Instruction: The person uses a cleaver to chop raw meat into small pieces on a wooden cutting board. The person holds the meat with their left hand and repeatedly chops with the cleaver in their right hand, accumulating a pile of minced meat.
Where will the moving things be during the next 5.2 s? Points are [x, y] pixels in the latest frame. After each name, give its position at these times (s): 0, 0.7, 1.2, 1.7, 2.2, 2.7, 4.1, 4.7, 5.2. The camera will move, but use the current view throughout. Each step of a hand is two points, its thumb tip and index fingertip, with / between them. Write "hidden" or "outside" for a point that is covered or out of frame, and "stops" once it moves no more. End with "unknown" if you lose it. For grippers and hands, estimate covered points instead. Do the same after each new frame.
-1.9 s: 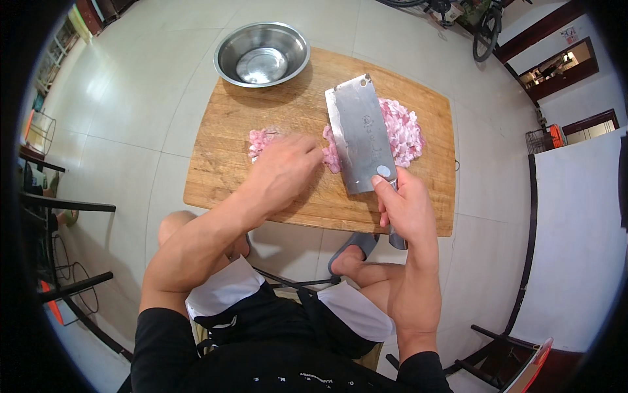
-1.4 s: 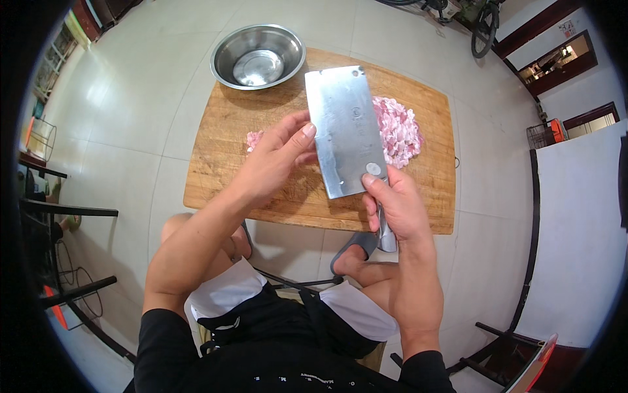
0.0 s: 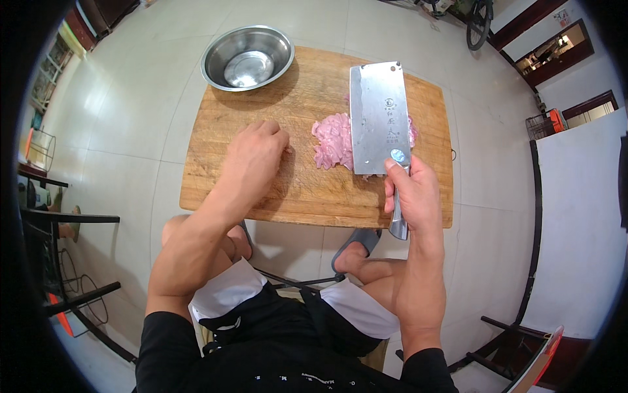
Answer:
steel meat cleaver: [381, 128] [376, 128] [346, 141] [335, 174] [308, 140] [333, 160] [332, 168] [325, 170] [323, 164]
handful of raw meat pieces: [320, 155] [326, 156] [306, 173] [311, 173] [311, 172] [311, 170] [310, 168] [312, 176] [309, 174]
left hand: [275, 155]/[280, 149] [319, 163]/[323, 154] [300, 179]/[301, 159] [294, 189]/[311, 173] [294, 192]/[308, 178] [295, 193]/[310, 179] [297, 193]/[308, 179] [304, 192]/[307, 179] [304, 181]/[301, 170]
right hand: [387, 158]/[383, 169] [382, 163]/[379, 169] [365, 183]/[377, 192] [361, 219]/[374, 227] [332, 181]/[345, 188] [356, 201]/[368, 207] [355, 212]/[371, 217] [351, 215]/[366, 222] [350, 206]/[364, 210]

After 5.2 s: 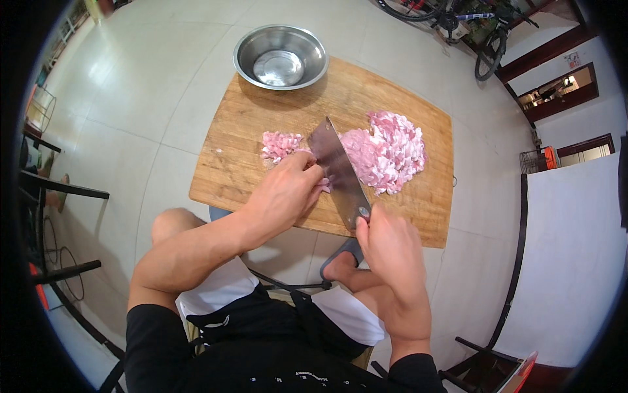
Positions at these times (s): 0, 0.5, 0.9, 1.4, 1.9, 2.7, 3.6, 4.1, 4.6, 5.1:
steel meat cleaver: [341, 175] [337, 166] [344, 153] [349, 178] [335, 161] [355, 168] [333, 152] [344, 178] [346, 172] [335, 166]
handful of raw meat pieces: [324, 183] [328, 184] [328, 167] [324, 169] [324, 173] [328, 175] [329, 186] [319, 177] [322, 174] [324, 179]
left hand: [319, 189]/[317, 178] [324, 192]/[322, 185] [321, 178]/[323, 167] [314, 184]/[323, 174] [316, 186]/[320, 179] [309, 198]/[325, 185] [314, 192]/[323, 180] [313, 173]/[307, 137] [315, 174]/[315, 154] [317, 176]/[316, 169]
right hand: [362, 219]/[373, 224] [356, 210]/[371, 218] [355, 189]/[365, 195] [367, 222]/[379, 228] [357, 203]/[368, 208] [371, 209]/[382, 217] [354, 199]/[364, 204] [363, 220]/[374, 230] [363, 216]/[374, 225] [356, 213]/[365, 223]

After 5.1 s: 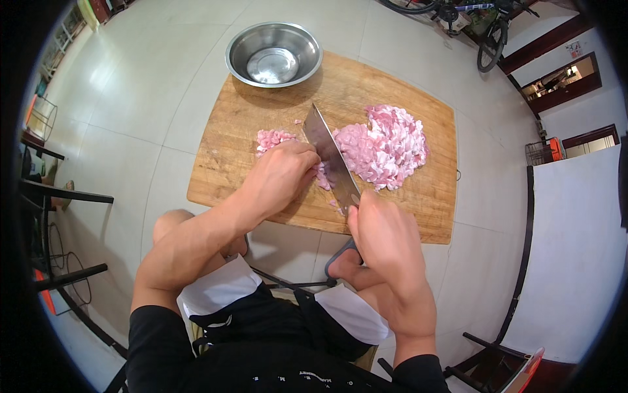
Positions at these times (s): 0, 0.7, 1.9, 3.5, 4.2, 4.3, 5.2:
steel meat cleaver: [332, 162] [348, 144] [335, 139] [340, 168] [333, 146] [336, 142] [341, 174]
handful of raw meat pieces: [322, 176] [324, 174] [330, 190] [324, 189] stops
left hand: [314, 173]/[313, 166] [311, 188]/[319, 171] [316, 194]/[320, 186] [311, 190]/[317, 182] [319, 193]/[317, 186] [321, 195]/[319, 187] [314, 191]/[317, 182]
right hand: [354, 210]/[364, 220] [361, 186]/[369, 194] [349, 172]/[360, 178] [359, 213]/[373, 221] [348, 180]/[358, 185] [347, 176]/[356, 180] [360, 219]/[373, 228]

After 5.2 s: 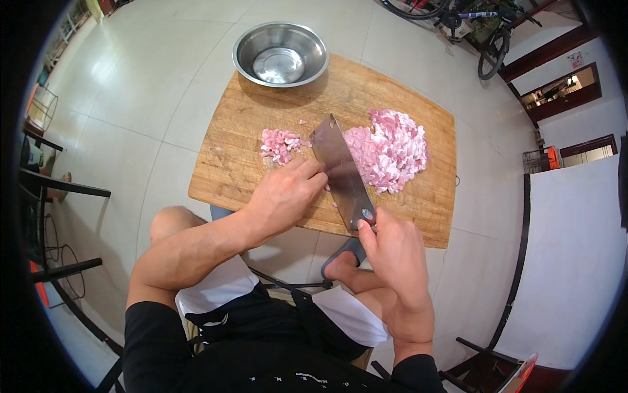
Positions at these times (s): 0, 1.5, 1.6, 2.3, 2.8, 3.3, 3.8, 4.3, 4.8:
steel meat cleaver: [343, 176] [341, 173] [341, 176] [342, 136] [341, 168] [330, 164] [343, 140] [336, 173] [330, 157]
right hand: [361, 222]/[374, 230] [361, 217]/[375, 226] [360, 220]/[374, 227] [350, 169]/[352, 178] [358, 215]/[371, 223] [350, 211]/[361, 220] [349, 179]/[354, 189] [352, 219]/[365, 226] [348, 204]/[358, 212]

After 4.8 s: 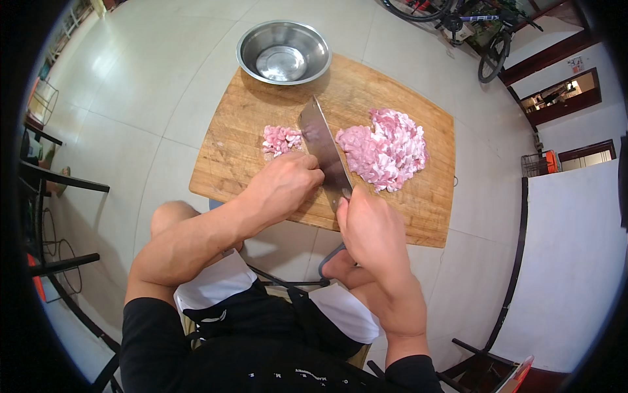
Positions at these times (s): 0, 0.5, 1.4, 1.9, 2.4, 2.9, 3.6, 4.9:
steel meat cleaver: [327, 154] [346, 139] [331, 172] [331, 175] [321, 155] [361, 137] [372, 150] [363, 137]
handful of raw meat pieces: [318, 175] [319, 169] [316, 179] [320, 174] [323, 170] [326, 165] [327, 162] hidden
left hand: [312, 189]/[310, 185] [312, 177]/[304, 171] [304, 182]/[305, 179] [304, 183]/[303, 180] [309, 189]/[306, 186] [325, 188]/[319, 181] [313, 175]/[310, 171] [320, 188]/[331, 174]
right hand: [345, 200]/[355, 208] [353, 181]/[359, 191] [351, 218]/[364, 225] [355, 219]/[368, 226] [339, 203]/[352, 210] [370, 174]/[369, 183] [382, 193]/[384, 197] [373, 179]/[367, 173]

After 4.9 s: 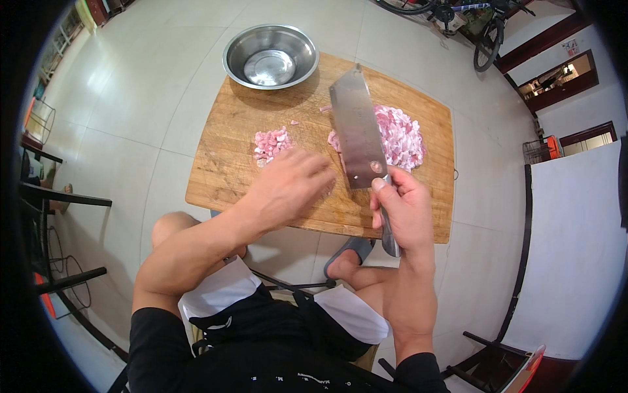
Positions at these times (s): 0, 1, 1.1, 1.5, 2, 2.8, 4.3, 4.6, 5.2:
steel meat cleaver: [360, 137] [373, 143] [372, 143] [354, 160] [336, 173] [344, 146] [328, 168] [321, 145] [350, 140]
handful of raw meat pieces: hidden [288, 168] [288, 168] [315, 165] [314, 168] [318, 173] hidden hidden [297, 170]
left hand: [319, 191]/[329, 176] [317, 107]/[313, 104] [316, 108]/[311, 107] [313, 169]/[311, 164] [310, 172]/[310, 166] [309, 180]/[304, 177] [309, 177]/[303, 174] [311, 183]/[308, 180] [304, 132]/[309, 121]
right hand: [372, 179]/[366, 173] [384, 186]/[376, 180] [383, 187]/[376, 179] [372, 205]/[367, 197] [360, 219]/[364, 221] [357, 188]/[360, 203] [343, 219]/[353, 230] [334, 193]/[343, 203] [374, 177]/[364, 181]

